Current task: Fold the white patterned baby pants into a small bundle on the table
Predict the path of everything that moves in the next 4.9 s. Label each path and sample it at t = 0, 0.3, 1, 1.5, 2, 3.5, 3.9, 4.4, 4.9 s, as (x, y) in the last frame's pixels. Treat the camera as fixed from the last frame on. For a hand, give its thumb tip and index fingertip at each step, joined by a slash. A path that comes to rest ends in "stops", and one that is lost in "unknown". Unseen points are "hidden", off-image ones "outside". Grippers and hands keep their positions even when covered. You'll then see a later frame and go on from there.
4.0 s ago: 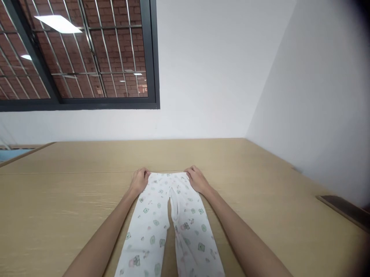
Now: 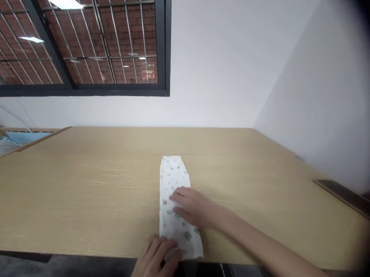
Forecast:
white patterned baby pants: (176, 203) (177, 203) (183, 201) (180, 190) (178, 192) (179, 177) stops
left hand: (171, 255)/(181, 253) (174, 270)/(181, 260) (169, 186)/(172, 186) (183, 207)/(185, 193) (191, 236)/(188, 211) (163, 171)/(164, 170) (172, 175)/(176, 169) (177, 189)/(169, 173) (178, 187)/(172, 172)
right hand: (175, 210)/(169, 203) (200, 270)/(181, 247) (190, 184)/(186, 181) (175, 176)/(173, 162) (168, 200)/(159, 188) (186, 172)/(185, 168) (182, 168)/(179, 163) (176, 180)/(176, 167) (184, 184)/(181, 168)

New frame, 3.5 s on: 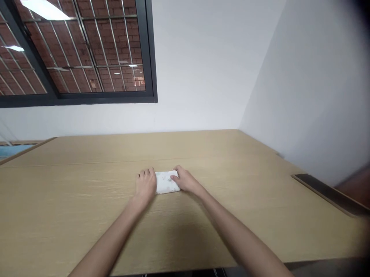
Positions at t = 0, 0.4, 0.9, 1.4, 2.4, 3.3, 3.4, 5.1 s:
white patterned baby pants: (166, 182) (166, 182) (163, 182) (165, 181) (173, 183) (172, 183) (172, 183) outside
left hand: (150, 177)/(152, 176) (159, 180)/(163, 174) (166, 194)/(157, 178) (165, 193)/(160, 178) (163, 184)/(160, 175) (181, 213)/(184, 188) (178, 204)/(181, 186) unknown
right hand: (173, 176)/(173, 173) (168, 173)/(165, 168) (163, 185)/(163, 173) (171, 189)/(168, 173) (183, 164)/(184, 161) (173, 177)/(169, 169) (175, 175)/(172, 166) outside

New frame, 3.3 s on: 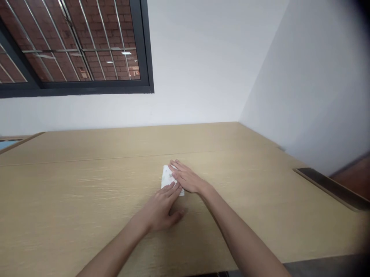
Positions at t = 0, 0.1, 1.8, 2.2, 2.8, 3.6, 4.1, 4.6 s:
white patterned baby pants: (172, 181) (171, 181) outside outside (136, 264) (169, 193) stops
left hand: (181, 213)/(184, 186) (178, 203)/(181, 184) unknown
right hand: (173, 174)/(168, 165) (175, 172)/(171, 162) outside unknown

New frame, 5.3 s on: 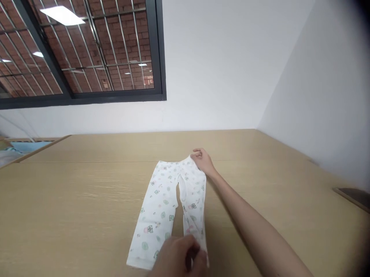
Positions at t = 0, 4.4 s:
left hand: (202, 253)/(198, 264) (181, 237)/(179, 219)
right hand: (193, 154)/(194, 152) (161, 207)/(154, 193)

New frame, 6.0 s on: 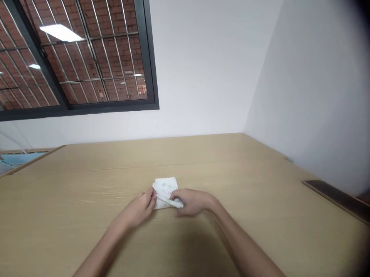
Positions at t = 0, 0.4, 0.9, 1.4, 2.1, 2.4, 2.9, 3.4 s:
white patterned baby pants: (166, 193) (167, 188) (161, 185) (164, 188) (167, 185) (170, 182) (172, 191) (171, 186)
left hand: (156, 195)/(155, 200) (153, 180)/(155, 182) (168, 191)/(170, 179) (169, 199)/(162, 182) (164, 196)/(164, 181) (160, 185)/(165, 183) (165, 194)/(165, 184) (182, 216)/(186, 203)
right hand: (176, 216)/(170, 202) (175, 179)/(175, 181) (166, 183)/(163, 173) (168, 191)/(167, 178) (176, 196)/(169, 178) (175, 183)/(173, 180) (185, 170)/(187, 168) (163, 197)/(158, 203)

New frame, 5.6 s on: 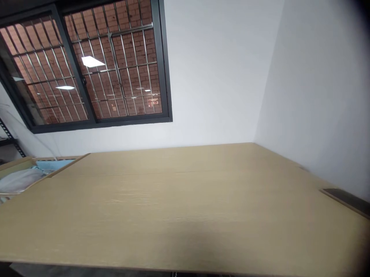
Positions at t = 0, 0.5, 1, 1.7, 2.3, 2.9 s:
white patterned baby pants: hidden hidden (179, 235) (188, 213) (189, 207) (189, 208)

